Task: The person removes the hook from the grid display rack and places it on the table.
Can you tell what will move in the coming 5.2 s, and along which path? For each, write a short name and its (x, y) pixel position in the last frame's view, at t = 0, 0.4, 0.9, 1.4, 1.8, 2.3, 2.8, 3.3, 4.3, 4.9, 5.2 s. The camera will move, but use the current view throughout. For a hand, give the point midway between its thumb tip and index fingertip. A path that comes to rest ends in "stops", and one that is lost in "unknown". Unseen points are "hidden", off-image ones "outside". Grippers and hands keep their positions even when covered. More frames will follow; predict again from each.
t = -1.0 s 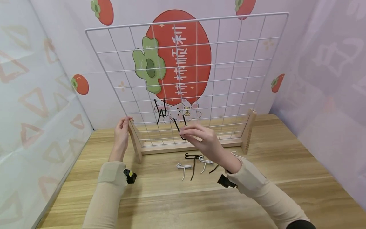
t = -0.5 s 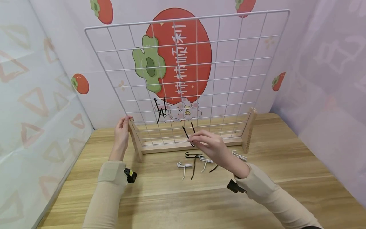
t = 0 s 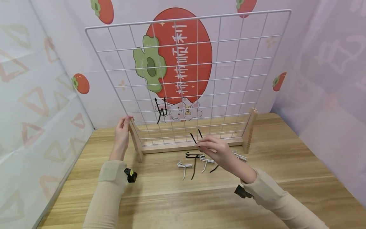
black metal hook: (198, 142) (204, 147) (210, 153) (217, 160) (222, 165) (224, 168) (224, 170) (223, 172) (220, 174) (219, 175) (218, 177)
right hand: (197, 149) (203, 153) (210, 159) (217, 166) (222, 170) (224, 173) (223, 175) (221, 176) (217, 179) stops

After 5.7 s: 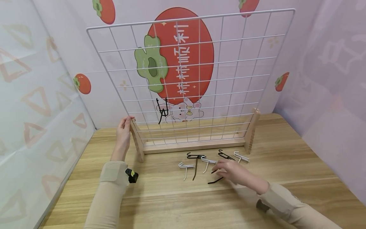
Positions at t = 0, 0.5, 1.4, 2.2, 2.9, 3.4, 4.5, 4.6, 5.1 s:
right hand: (215, 174) (210, 164) (191, 147) (174, 132) (165, 122) (161, 121) (157, 115) (157, 114) (156, 110)

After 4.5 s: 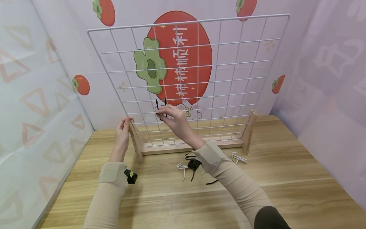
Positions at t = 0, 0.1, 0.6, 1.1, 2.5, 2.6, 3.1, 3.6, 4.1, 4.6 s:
black metal hook: (162, 111) (162, 111) (161, 107) (161, 108) (167, 125) (167, 127) (167, 133) (165, 141) (167, 148) (169, 150)
right hand: (157, 115) (156, 115) (156, 110) (156, 112) (165, 133) (165, 135) (164, 141) (164, 148) (165, 154) (165, 156)

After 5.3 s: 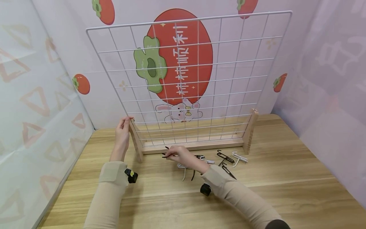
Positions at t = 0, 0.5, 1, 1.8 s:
black metal hook: (169, 154) (169, 156) (170, 158) (169, 162)
right hand: (165, 159) (166, 161) (165, 163) (164, 168)

